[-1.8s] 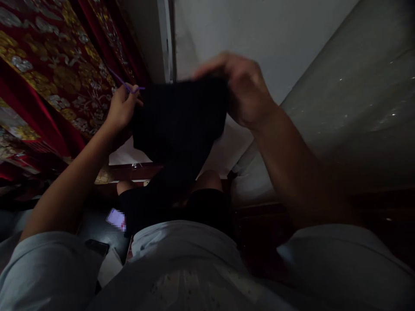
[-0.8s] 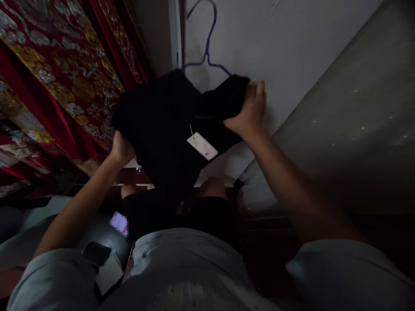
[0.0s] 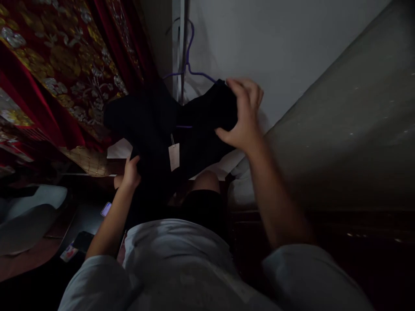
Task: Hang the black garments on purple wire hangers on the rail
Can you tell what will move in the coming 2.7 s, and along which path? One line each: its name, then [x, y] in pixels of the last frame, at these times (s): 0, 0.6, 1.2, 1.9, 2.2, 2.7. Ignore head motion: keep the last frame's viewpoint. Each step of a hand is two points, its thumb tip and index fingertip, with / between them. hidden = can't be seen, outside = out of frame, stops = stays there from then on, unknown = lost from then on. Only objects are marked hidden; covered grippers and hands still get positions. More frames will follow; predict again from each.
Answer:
black garment: [165, 138] [162, 139] [173, 135] [175, 135] [173, 134] [174, 132]
left hand: [142, 152]/[140, 152] [140, 164]/[136, 163] [190, 166]/[191, 150] [189, 174]/[192, 169] [187, 173]/[182, 170] [187, 172]/[183, 176]
right hand: [211, 123]/[223, 84] [175, 163]/[183, 168] [190, 178]/[188, 184] [188, 175]/[186, 173] [191, 169]/[197, 165] [190, 122]/[201, 126]

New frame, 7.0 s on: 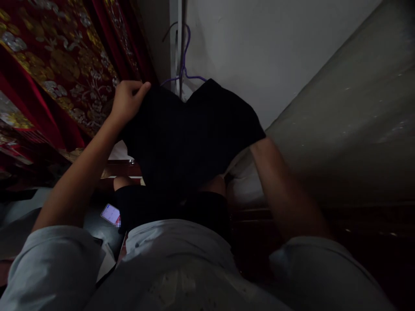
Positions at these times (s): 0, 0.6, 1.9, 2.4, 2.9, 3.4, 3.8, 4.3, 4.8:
black garment: [185, 138] [186, 139] [171, 132] [175, 133] [169, 136] [167, 133] [172, 132] stops
purple wire hanger: [184, 78] [178, 65] [177, 75] [176, 77] [174, 81] stops
left hand: [153, 85]/[151, 90] [152, 56]/[164, 70] [161, 141]/[154, 137] [165, 148]/[164, 146] [177, 164]/[172, 165] [172, 165]/[172, 160] [180, 175]/[181, 172] [180, 176]/[181, 178] [179, 170]/[179, 174]
right hand: [249, 93]/[230, 104] [232, 123]/[227, 116] [248, 88]/[233, 90] [249, 92]/[235, 95] [234, 138]/[238, 133] [176, 171]/[185, 184] [180, 164]/[184, 179] [180, 172]/[179, 179] [182, 83]/[178, 96]

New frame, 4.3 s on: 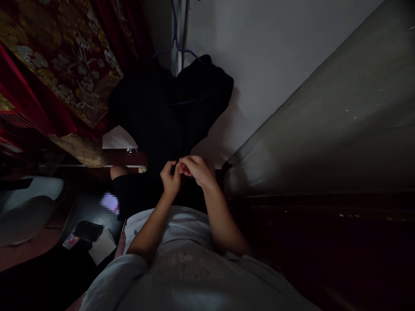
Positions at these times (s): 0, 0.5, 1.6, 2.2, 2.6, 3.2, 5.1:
black garment: [169, 117] [172, 116] [167, 125] [171, 163] [172, 156] [174, 154] [175, 116]
purple wire hanger: [176, 53] [176, 53] [176, 53] [176, 53] [176, 53] [176, 53] [171, 46]
right hand: [180, 160]/[179, 167] [186, 56]/[179, 72] [167, 111]/[171, 122] [181, 150]/[186, 137] [173, 135]/[172, 137] [190, 104]/[190, 106] [245, 64]/[216, 90]

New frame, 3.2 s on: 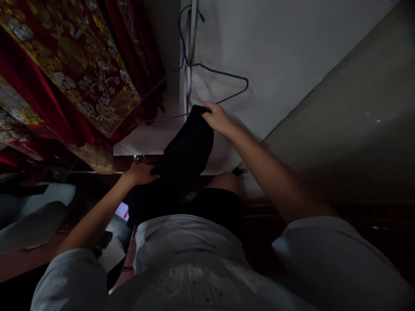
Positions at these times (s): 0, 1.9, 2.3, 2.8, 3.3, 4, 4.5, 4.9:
black garment: [184, 160] [185, 123] [196, 100] [166, 166] [179, 122] [179, 135] [168, 126] [172, 125]
purple wire hanger: [185, 69] [181, 60] [154, 55] [173, 127] [233, 52] [195, 63] stops
left hand: [160, 175]/[156, 170] [157, 70]/[149, 81] [150, 85]/[146, 79] [187, 120]/[194, 114] [155, 120]/[168, 141] [149, 151]/[150, 155] [153, 158]/[149, 155] [184, 167]/[183, 158]
right hand: [199, 111]/[199, 113] [254, 73]/[225, 97] [273, 33]/[224, 55] [183, 140]/[186, 105] [213, 113]/[233, 79] [220, 115]/[231, 89] [187, 155]/[190, 163] [184, 156]/[186, 166]

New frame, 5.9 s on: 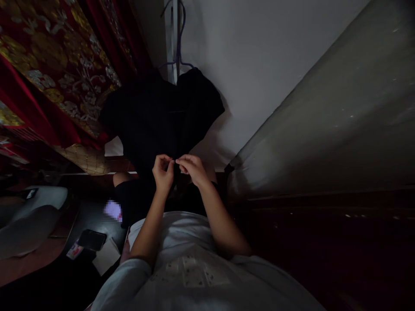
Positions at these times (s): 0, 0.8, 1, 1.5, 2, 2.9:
black garment: [163, 124] [168, 122] [173, 129] [169, 128] [173, 129] [185, 170]
left hand: [174, 161]/[170, 160] [181, 150]/[179, 148] [179, 118]/[174, 104] [167, 76]/[164, 79] [137, 142]/[142, 149] [179, 146]/[189, 153]
right hand: [177, 160]/[179, 164] [178, 81]/[180, 98] [172, 99]/[176, 112] [179, 105]/[184, 113] [176, 131]/[179, 137] [191, 149]/[178, 144]

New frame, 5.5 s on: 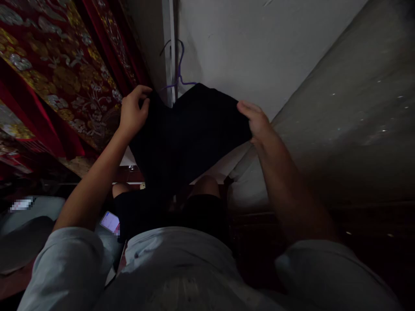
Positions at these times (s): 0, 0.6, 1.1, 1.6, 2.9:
black garment: [182, 138] [172, 162] [154, 183] [165, 133] [167, 140]
purple wire hanger: [179, 85] [146, 95] [133, 156] [164, 76] [171, 92]
left hand: [155, 98]/[152, 92] [144, 92]/[156, 96] [136, 162]/[138, 163] [136, 129]/[135, 121] [178, 174]/[173, 167]
right hand: [243, 94]/[231, 106] [196, 177]/[185, 150] [189, 150]/[183, 136] [220, 76]/[208, 88] [179, 171]/[181, 173]

